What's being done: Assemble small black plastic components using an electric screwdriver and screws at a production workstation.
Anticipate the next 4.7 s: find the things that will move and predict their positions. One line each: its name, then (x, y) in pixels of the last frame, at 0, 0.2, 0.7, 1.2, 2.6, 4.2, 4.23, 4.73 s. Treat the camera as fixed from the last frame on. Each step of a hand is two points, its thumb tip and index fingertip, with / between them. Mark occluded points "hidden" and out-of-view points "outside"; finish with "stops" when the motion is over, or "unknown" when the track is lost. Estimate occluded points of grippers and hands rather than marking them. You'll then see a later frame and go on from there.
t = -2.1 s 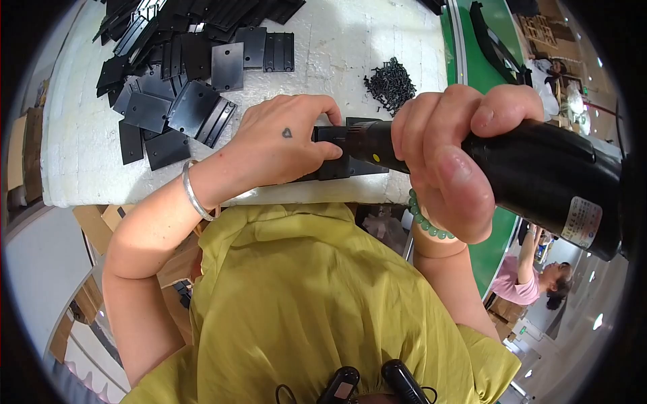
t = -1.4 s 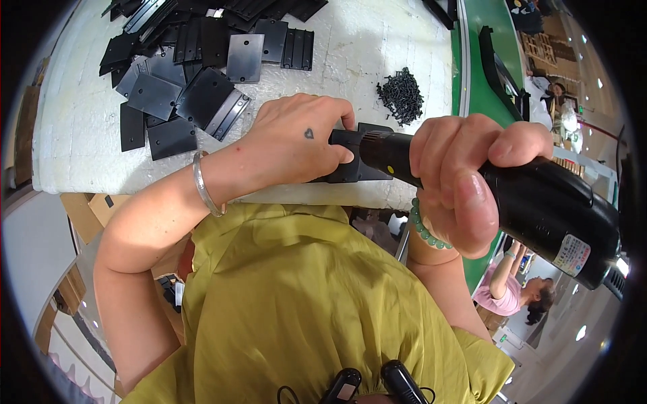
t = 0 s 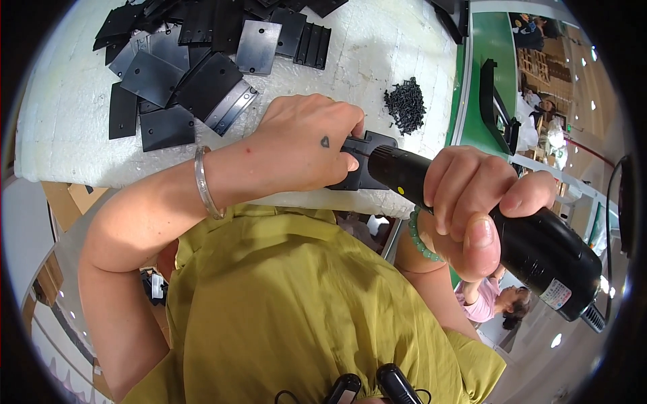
black electric screwdriver: (483, 220) (484, 224) (518, 188) (511, 166) (491, 260) (453, 263) (456, 263) (506, 218)
black plastic base with cover plate: (352, 162) (355, 159) (365, 160) (380, 160) (378, 170) (353, 165) (355, 165) (455, 85)
left hand: (345, 157)/(345, 133) (346, 160)/(349, 135) (342, 165)/(352, 137) (353, 156)/(363, 117) (352, 161)/(366, 111) (353, 168)/(343, 132) (354, 167)/(344, 130) (395, 94)/(379, 39)
right hand: (477, 229)/(522, 200) (472, 240)/(515, 219) (534, 185)/(559, 162) (506, 144)/(524, 132) (480, 287)/(521, 260) (435, 310)/(481, 269) (436, 308)/(483, 268) (499, 220)/(531, 167)

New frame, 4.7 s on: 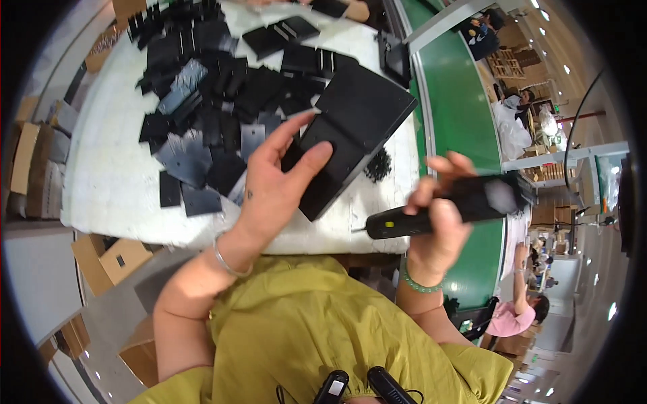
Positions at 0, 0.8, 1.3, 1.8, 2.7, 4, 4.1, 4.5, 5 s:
black electric screwdriver: (447, 207) (367, 185) (408, 180) (432, 200) (454, 203) stops
black plastic base with cover plate: (344, 136) (293, 185) (91, 144) stops
black plastic base with metal rails: hidden (187, 36) (187, 36) (171, 13) (331, 219) stops
small black cover plate: (231, 176) (231, 176) (231, 176) (231, 176) (231, 176) (221, 160) (219, 158) (269, 178) (301, 201)
left hand: (332, 153)/(319, 118) (246, 228)/(245, 194) (88, 96)/(82, 85) (137, 19)/(135, 22) (231, 199)/(220, 176) (219, 168)/(223, 140) (220, 172)/(226, 142) (255, 172)/(252, 148) (289, 203)/(293, 185)
right hand: (435, 210)/(459, 159) (330, 209)/(337, 157) (390, 175)/(390, 146) (424, 190)/(427, 164) (466, 190)/(466, 163) (465, 188)/(464, 162) (466, 189)/(464, 163) (463, 186)/(460, 159) (464, 191)/(461, 164)

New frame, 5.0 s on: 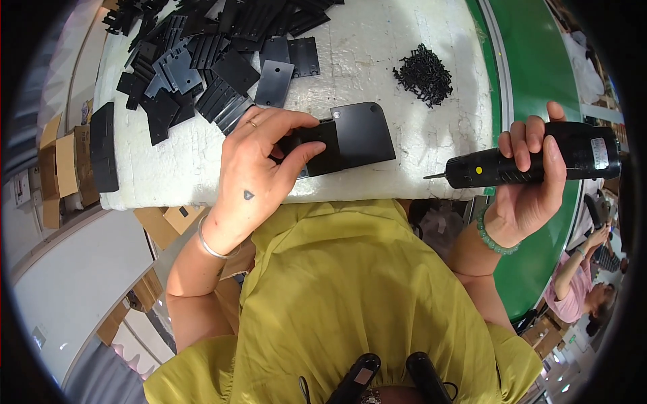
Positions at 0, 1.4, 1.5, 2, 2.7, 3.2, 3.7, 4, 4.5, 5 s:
black electric screwdriver: (534, 159) (509, 40) (506, 39) (515, 46) (590, 120) (585, 187) (570, 203) (530, 216) (504, 210) (467, 215)
black plastic base with metal rails: (323, 146) (323, 146) (323, 146) (323, 146) (323, 146) (323, 146) (323, 146) (360, 168) stops
small black cover plate: (317, 146) (360, 171) (360, 169) (368, 165) (368, 165) (368, 165) (368, 165) (359, 168) stops
left hand: (310, 146)/(310, 125) (362, 157)/(359, 131) (365, 157)/(361, 130) (370, 104)/(369, 75) (420, 73)/(421, 64) (391, 101)/(401, 94) (354, 156)/(354, 91) (364, 166)/(354, 128) (369, 158)/(362, 129) (370, 158)/(363, 130)
right hand: (550, 143)/(545, 99) (485, 10)/outside (481, 11)/outside (489, 18)/outside unknown

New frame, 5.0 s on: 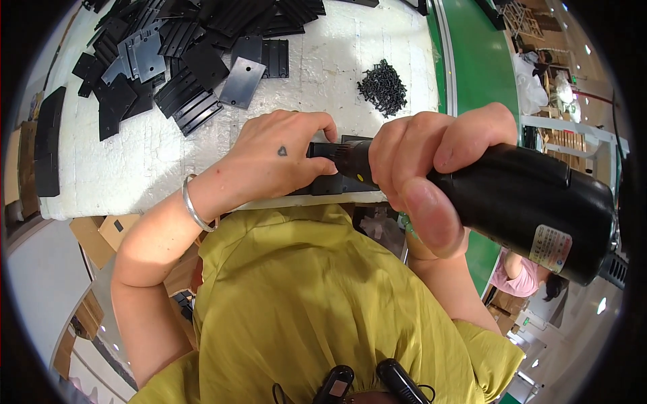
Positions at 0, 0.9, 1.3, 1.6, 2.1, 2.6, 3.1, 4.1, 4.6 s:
black electric screwdriver: (473, 194) (482, 59) (523, 105) (536, 128) (549, 167) (483, 222) (453, 246) (502, 198) (430, 125)
black plastic base with metal rails: (326, 172) (327, 167) (327, 167) (327, 167) (327, 167) (329, 162) (331, 165) (320, 90) (364, 83)
small black cover plate: (325, 170) (329, 168) (329, 168) (329, 168) (329, 168) (331, 162) (330, 165) (312, 103) (355, 97)
left hand: (333, 163)/(325, 136) (339, 113)/(336, 91) (375, 83)/(374, 78) (384, 90)/(381, 79) (383, 119)/(386, 107) (331, 158)/(330, 109) (326, 170)/(318, 137) (309, 111)/(296, 78) (343, 99)/(323, 49)
right hand: (401, 183)/(456, 145) (455, 34)/(469, 21) (522, 86)/(539, 64) (552, 126)/(570, 96) (564, 188)/(594, 156) (471, 254)/(525, 208) (425, 269)/(478, 230) (524, 201)/(535, 142) (369, 133)/(382, 89)

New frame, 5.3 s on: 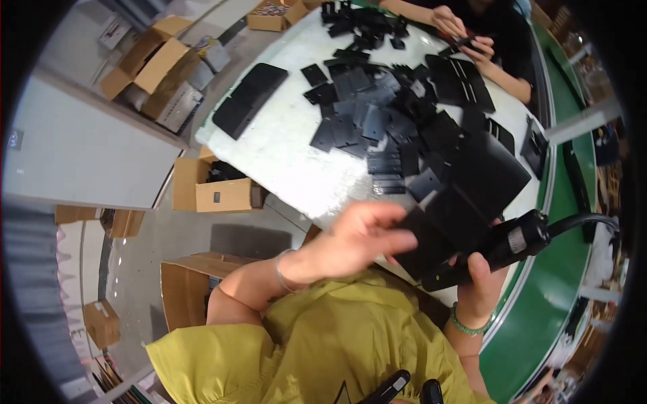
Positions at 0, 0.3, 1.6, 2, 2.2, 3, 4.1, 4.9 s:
black electric screwdriver: (487, 250) (500, 250) (531, 293) (545, 305) (559, 260) (568, 251) (549, 297) (541, 301)
black plastic base with metal rails: (462, 210) (222, 89) hidden hidden hidden hidden hidden hidden
black plastic base with metal rails: (492, 130) (492, 130) (492, 130) (487, 123) (497, 143) (441, 250) stops
small black cover plate: (457, 217) (219, 86) hidden hidden hidden hidden hidden hidden
small black cover plate: (425, 185) (425, 185) (425, 185) (425, 185) (425, 185) (425, 185) (426, 181) (441, 251)
left hand: (396, 232)/(404, 211) (208, 109)/(215, 111) (458, 136)/(463, 115) (478, 131)/(492, 106) (480, 157)/(498, 122) (474, 230)/(488, 209) (411, 185)/(438, 162) (434, 244)/(438, 235)
right hand: (478, 258)/(494, 213) (501, 238)/(504, 211) (525, 286)/(531, 260) (544, 301)/(553, 273) (568, 248)/(576, 233) (579, 249)/(591, 223) (552, 312)/(584, 284) (558, 325)/(580, 301)

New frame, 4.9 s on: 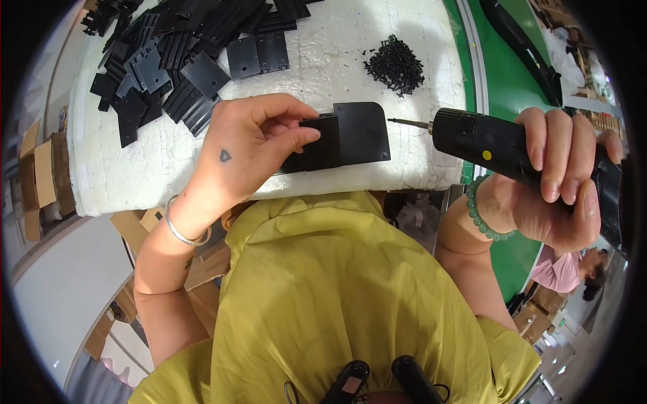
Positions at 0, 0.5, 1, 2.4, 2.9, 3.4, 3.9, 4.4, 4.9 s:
black electric screwdriver: (536, 160) (537, 164) (466, 175) (497, 21) (506, 35) (555, 139) (478, 204) (407, 248) (393, 252)
left hand: (308, 136)/(310, 121) (309, 127)/(310, 101) (323, 141)/(315, 117) (316, 144)/(311, 112) (329, 94)/(325, 67) (356, 101)/(353, 87) (299, 113)/(307, 58) (323, 146)/(309, 114) (327, 143)/(312, 114)
right hand: (585, 208)/(612, 156) (583, 209)/(612, 156) (474, 199)/(523, 34) outside (502, 12)/outside unknown

